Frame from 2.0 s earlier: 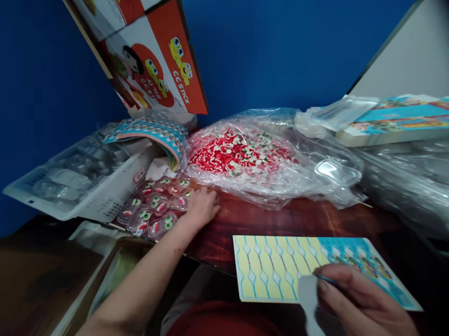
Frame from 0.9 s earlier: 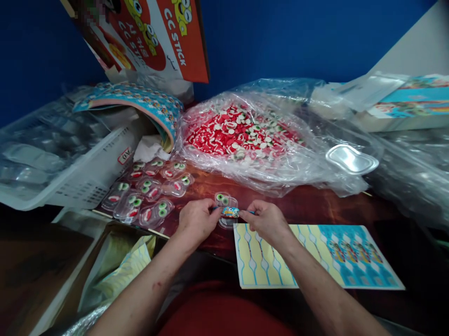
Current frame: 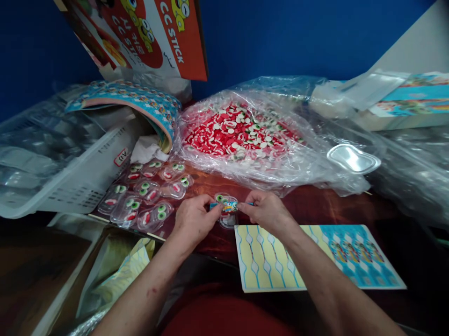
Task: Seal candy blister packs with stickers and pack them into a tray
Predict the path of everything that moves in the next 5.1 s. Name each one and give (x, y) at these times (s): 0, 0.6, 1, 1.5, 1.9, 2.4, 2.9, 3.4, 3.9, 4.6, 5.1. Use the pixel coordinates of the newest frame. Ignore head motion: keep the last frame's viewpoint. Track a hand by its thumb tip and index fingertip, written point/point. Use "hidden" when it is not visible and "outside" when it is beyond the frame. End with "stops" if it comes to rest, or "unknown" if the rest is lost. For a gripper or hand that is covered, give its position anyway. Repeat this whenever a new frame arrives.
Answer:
yellow and blue sticker sheet: (316, 257) (316, 257) (316, 257) (316, 257) (316, 257) (316, 257) (316, 257) (316, 257) (316, 257) (316, 257) (305, 250)
clear candy blister pack: (226, 210) (226, 210) (226, 210) (224, 206) (220, 205) (251, 234) (337, 304) (334, 287) (360, 302) (417, 333) hidden
blue printed sticker strip: (229, 205) (229, 211) (223, 203) (225, 203) (217, 204) (245, 225) (284, 259) (276, 249) (294, 253) (319, 267) outside
left hand: (220, 204)/(216, 208) (221, 205)/(216, 208) (216, 201)/(210, 206) (219, 210)/(220, 200) (217, 227)/(226, 214) (234, 227)/(230, 219) (306, 263)/(277, 249) (289, 245)/(266, 232) (304, 257)/(285, 238) (320, 256)/(300, 244) (358, 296)/(325, 239)
right hand: (237, 204)/(246, 210) (238, 210)/(246, 217) (232, 204)/(239, 208) (231, 204)/(237, 208) (224, 196)/(224, 193) (247, 212)/(248, 202) (304, 253)/(285, 218) (328, 252)/(319, 250) (310, 258)/(286, 249) (343, 276)/(323, 288) outside

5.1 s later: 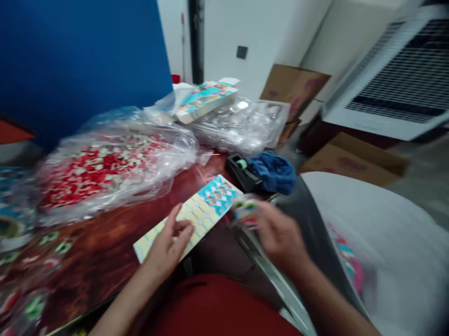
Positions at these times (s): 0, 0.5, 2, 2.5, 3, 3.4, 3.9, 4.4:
yellow and blue sticker sheet: (191, 219) (191, 231) (201, 211) (192, 214) stops
clear candy blister pack: (23, 323) (23, 323) (23, 323) (18, 320) (115, 253) (93, 265) stops
blue printed sticker strip: hidden hidden hidden hidden (155, 241) (122, 266) (112, 250) (115, 253)
left hand: (190, 229)/(181, 207) (186, 215)/(181, 212) (177, 208)/(179, 208) (29, 331)/(4, 312) (129, 255)/(108, 251) (51, 308)/(97, 275) (100, 256)/(105, 259) (101, 259)/(106, 263)
right hand: (259, 214)/(248, 209) (376, 214)/(374, 215) unknown

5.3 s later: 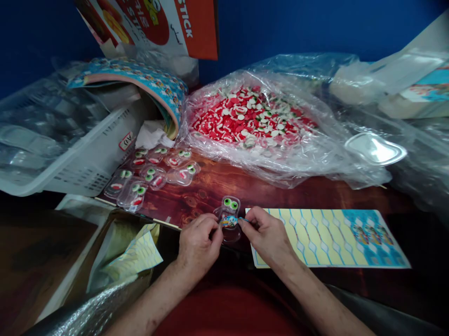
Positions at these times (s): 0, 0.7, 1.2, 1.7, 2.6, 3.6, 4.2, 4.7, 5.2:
clear candy blister pack: (229, 215) (229, 215) (229, 215) (229, 215) (229, 215) (231, 210) (231, 214) (267, 239) (314, 262)
blue printed sticker strip: (229, 221) (228, 224) (231, 224) (224, 225) (222, 225) (233, 211) (227, 210) (261, 229) (281, 241)
left hand: (217, 225)/(219, 232) (217, 230)/(218, 239) (224, 235)/(226, 242) (212, 227)/(209, 233) (210, 225)/(207, 233) (229, 212)/(230, 205) (227, 229)/(235, 219) (264, 223)/(249, 231) (304, 244)/(281, 235)
right hand: (241, 218)/(247, 227) (242, 219)/(245, 224) (242, 223)/(252, 227) (235, 219)/(244, 223) (236, 219)/(242, 225) (240, 208)/(246, 213) (229, 200)/(231, 202) (271, 218)/(270, 198) (308, 264)/(298, 210)

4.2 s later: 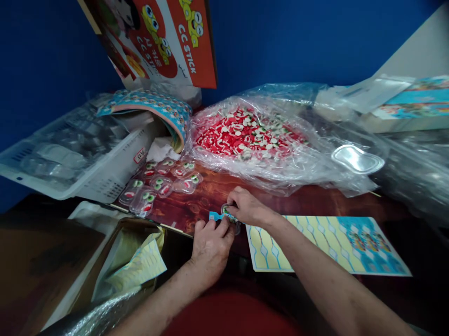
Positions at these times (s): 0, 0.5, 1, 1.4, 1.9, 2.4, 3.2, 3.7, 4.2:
yellow and blue sticker sheet: (324, 245) (324, 245) (324, 245) (324, 245) (324, 245) (324, 245) (324, 245) (299, 241) (306, 245)
clear candy blister pack: (230, 217) (253, 229) (278, 240) (270, 234) (278, 240) (306, 248) (303, 248) hidden hidden
blue printed sticker strip: (227, 216) (254, 227) (270, 237) (262, 230) (267, 234) (297, 243) (293, 246) hidden hidden
left hand: (228, 233)/(235, 224) (255, 221)/(245, 230) (287, 237)/(271, 232) (279, 229)/(261, 220) (281, 237)/(273, 231) (295, 235)/(293, 238) (312, 256)/(297, 235) (275, 239)/(275, 221) (293, 241)/(289, 217)
right hand: (229, 206)/(231, 208) (261, 217)/(263, 201) (292, 255)/(285, 211) (302, 235)/(304, 209) (285, 239)/(268, 226) (312, 245)/(293, 237) (312, 253)/(300, 259) unknown

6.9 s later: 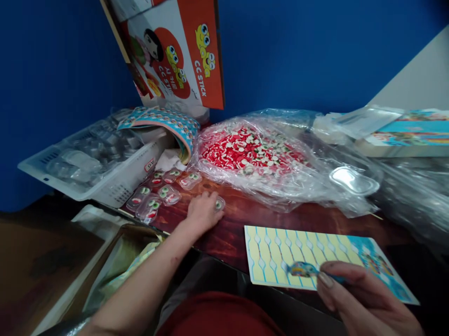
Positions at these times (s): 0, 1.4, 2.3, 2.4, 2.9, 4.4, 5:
clear candy blister pack: (217, 204) (227, 216) (227, 216) (227, 216) (225, 214) (241, 231) (271, 241)
blue printed sticker strip: (303, 271) (229, 213) (226, 214) (227, 213) (227, 213) (241, 236) (271, 245)
left hand: (222, 211)/(216, 197) (220, 207)/(216, 208) (220, 210)/(211, 211) (219, 211)/(211, 210) (227, 223)/(229, 223) (256, 236)/(246, 233) (272, 244)/(264, 231)
right hand: (314, 273)/(319, 268) (240, 214)/(239, 215) (238, 212)/(235, 211) (237, 212)/(234, 212) (237, 212)/(233, 211) (298, 238)/(299, 222) (287, 242)/(276, 232)

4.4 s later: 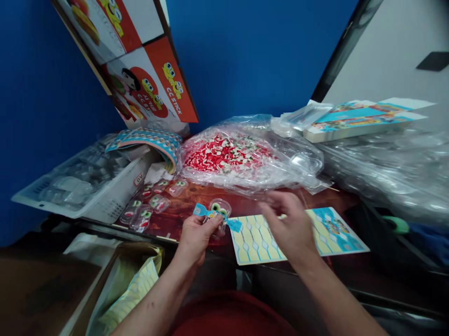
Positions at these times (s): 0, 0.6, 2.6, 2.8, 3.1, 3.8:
yellow and blue sticker sheet: (297, 235) (297, 235) (285, 236) (274, 232) stops
clear candy blister pack: (218, 216) (243, 219) hidden hidden hidden hidden
blue printed sticker strip: (217, 217) (240, 220) hidden hidden hidden hidden
left hand: (226, 214)/(222, 216) (239, 218)/(236, 212) (261, 220)/(261, 217) (255, 214)/(256, 212) (269, 215)/(265, 214) (271, 215)/(265, 217)
right hand: (255, 208)/(256, 197) (250, 213)/(244, 210) (333, 211)/(317, 202) unknown

